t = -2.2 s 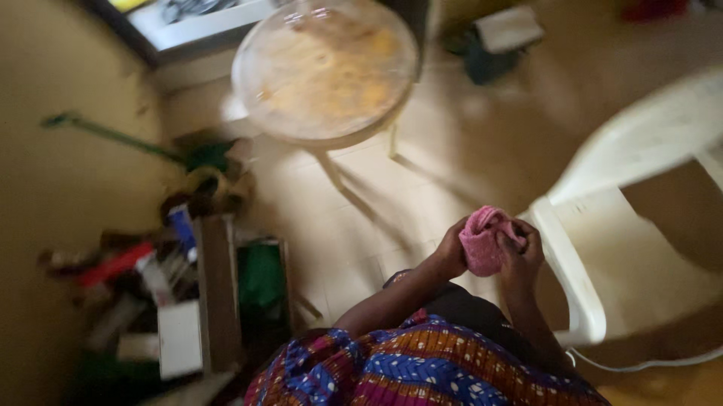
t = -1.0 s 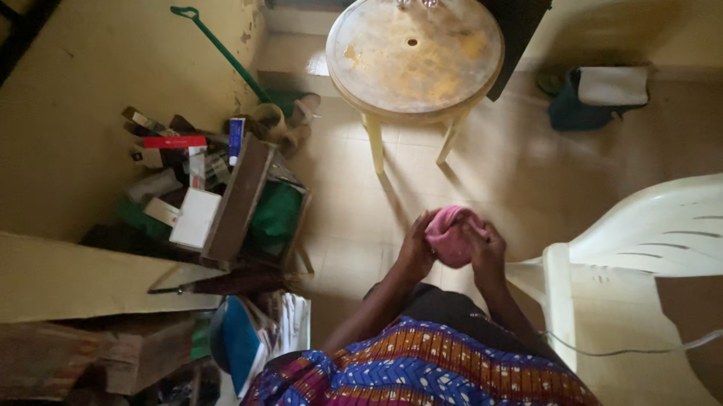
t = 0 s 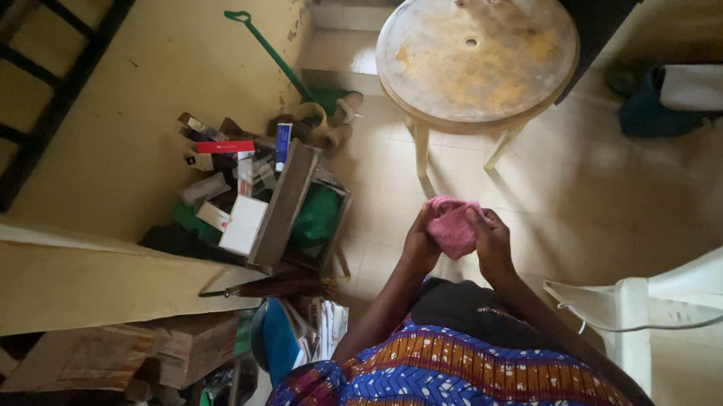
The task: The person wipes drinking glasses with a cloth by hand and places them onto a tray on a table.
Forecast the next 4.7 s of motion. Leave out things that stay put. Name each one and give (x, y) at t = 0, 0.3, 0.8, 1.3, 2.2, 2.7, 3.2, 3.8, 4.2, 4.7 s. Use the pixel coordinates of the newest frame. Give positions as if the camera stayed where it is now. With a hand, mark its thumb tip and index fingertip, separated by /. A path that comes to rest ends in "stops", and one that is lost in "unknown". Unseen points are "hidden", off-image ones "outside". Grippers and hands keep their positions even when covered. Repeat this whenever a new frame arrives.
pink cloth: (453, 227) (453, 219) (496, 163) (515, 122) (487, 51) (481, 22) outside outside (504, 2) outside
clear drinking glass: outside outside outside outside outside outside outside outside (481, 37) (485, 39)
left hand: (423, 203)/(448, 200) (424, 196)/(446, 193) (477, 143)/(496, 141) (496, 108)/(514, 103) (465, 42)/(490, 44) (466, 18)/(489, 13) outside outside (458, 15)/(463, 24) (461, 14)/(479, 10)
right hand: (471, 211)/(466, 211) (469, 205)/(466, 194) (503, 148)/(502, 138) (526, 104)/(523, 98) (493, 33)/(501, 25) (472, 14)/outside outside outside outside outside

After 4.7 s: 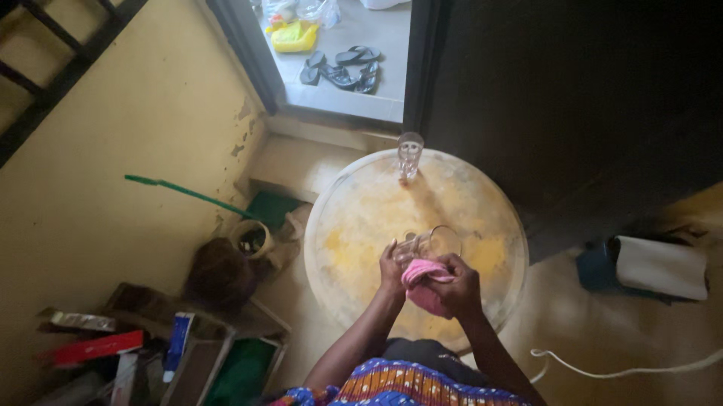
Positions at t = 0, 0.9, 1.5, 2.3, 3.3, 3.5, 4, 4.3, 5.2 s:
pink cloth: (426, 285) (454, 292) (480, 296) (426, 279) (444, 302) (459, 294) (412, 288) (429, 292) (443, 291)
clear drinking glass: (427, 247) (399, 243) (391, 236) (390, 227) (377, 224) (385, 232) (399, 238) (414, 233) (419, 235)
left hand: (395, 241)/(415, 239) (365, 232)/(401, 226) (349, 225)/(379, 213) (353, 220)/(377, 208) (335, 213)/(357, 199) (343, 218)/(367, 208) (372, 226)/(390, 216) (402, 234)/(400, 220) (406, 233)/(409, 223)
right hand: (422, 274)/(433, 265) (463, 287)/(481, 272) (501, 276)/(500, 283) (413, 313)/(425, 276) (457, 283)/(449, 269) (498, 279)/(510, 271) (407, 312)/(394, 285) (410, 310)/(409, 273) (419, 298)/(431, 271)

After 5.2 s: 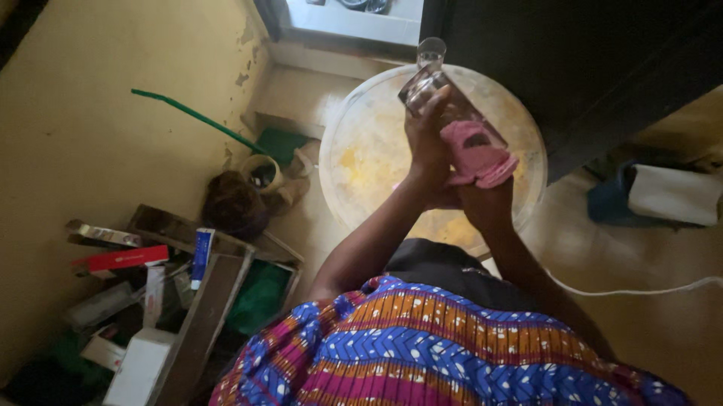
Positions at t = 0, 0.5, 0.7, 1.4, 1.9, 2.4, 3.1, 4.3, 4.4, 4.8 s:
pink cloth: (477, 156) (509, 168) (445, 159) (455, 150) (495, 176) (494, 187) (488, 145) (499, 160) (511, 152) (439, 155)
clear drinking glass: (450, 114) (423, 116) (435, 110) (449, 166) (460, 205) (461, 193) (467, 146) (467, 194) (470, 190) (438, 198)
left hand: (442, 94)/(444, 89) (414, 95)/(420, 95) (428, 105)/(435, 109) (455, 167)/(456, 151) (458, 149)/(489, 168) (473, 155)/(479, 182) (474, 137)/(479, 135) (469, 160)/(497, 166) (465, 153)/(492, 157) (440, 142)/(462, 135)
right hand: (452, 165)/(465, 137) (492, 154)/(515, 129) (429, 182)/(436, 141) (443, 171)/(442, 134) (482, 160)/(476, 144) (492, 153)/(480, 143) (495, 128)/(498, 110) (507, 118)/(498, 129) (535, 118)/(519, 122) (425, 180)/(434, 160)

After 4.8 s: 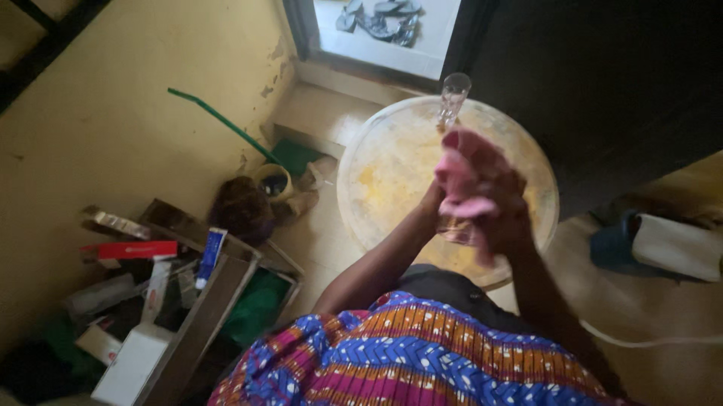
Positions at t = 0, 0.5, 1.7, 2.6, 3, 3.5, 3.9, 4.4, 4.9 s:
pink cloth: (469, 180) (495, 196) (465, 190) (453, 201) (450, 190) (452, 186) (452, 215) (445, 192) (471, 208)
clear drinking glass: (458, 222) (458, 176) (454, 175) (422, 171) (443, 172) (441, 169) (428, 174) (437, 176) (458, 182)
left hand: (466, 170)/(486, 165) (439, 138)/(461, 134) (441, 150)/(454, 144) (393, 151)/(410, 148) (427, 142)/(448, 144) (423, 149)/(432, 150) (406, 150)/(415, 150) (420, 150)/(435, 159) (396, 160)/(446, 162)
right hand: (454, 202)/(463, 184) (493, 206)/(501, 198) (450, 235)/(453, 199) (458, 213)/(470, 196) (439, 233)/(448, 191) (436, 221)/(458, 194) (452, 222)/(464, 206) (437, 222)/(443, 186) (466, 212)/(483, 191)

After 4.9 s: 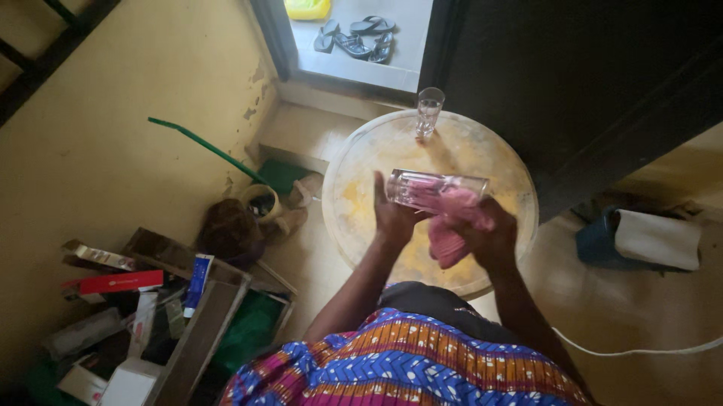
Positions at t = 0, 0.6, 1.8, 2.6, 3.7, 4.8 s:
pink cloth: (450, 218) (475, 223) (381, 227) (334, 244) (335, 253) (396, 268)
clear drinking glass: (436, 193) (447, 234) (385, 260) (327, 233) (329, 237) (359, 241)
left hand: (375, 176)/(423, 174) (454, 234)/(468, 214) (366, 235)/(395, 231) (308, 227)/(350, 208) (311, 222)/(339, 213) (360, 238)/(358, 224)
right hand: (445, 222)/(459, 201) (486, 188)/(488, 188) (368, 254)/(373, 242) (321, 280)/(331, 265) (326, 276)/(335, 238) (407, 243)/(407, 229)

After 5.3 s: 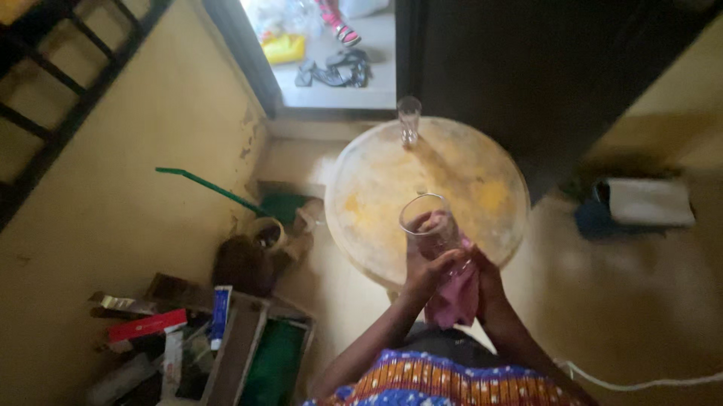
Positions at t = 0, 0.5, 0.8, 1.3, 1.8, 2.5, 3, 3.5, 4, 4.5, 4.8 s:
pink cloth: (454, 293) (511, 322) (548, 345) (511, 382) outside outside outside outside outside outside outside
clear drinking glass: (434, 233) (499, 259) (536, 279) (527, 322) outside outside outside outside outside outside outside
left hand: (459, 253)/(429, 215) (524, 292)/(503, 241) (545, 301)/(530, 260) (515, 313)/(538, 295) outside outside outside outside outside outside outside
right hand: (473, 244)/(448, 230) (539, 279)/(515, 256) (593, 319)/(576, 281) (531, 370)/(558, 359) outside outside outside outside outside outside outside

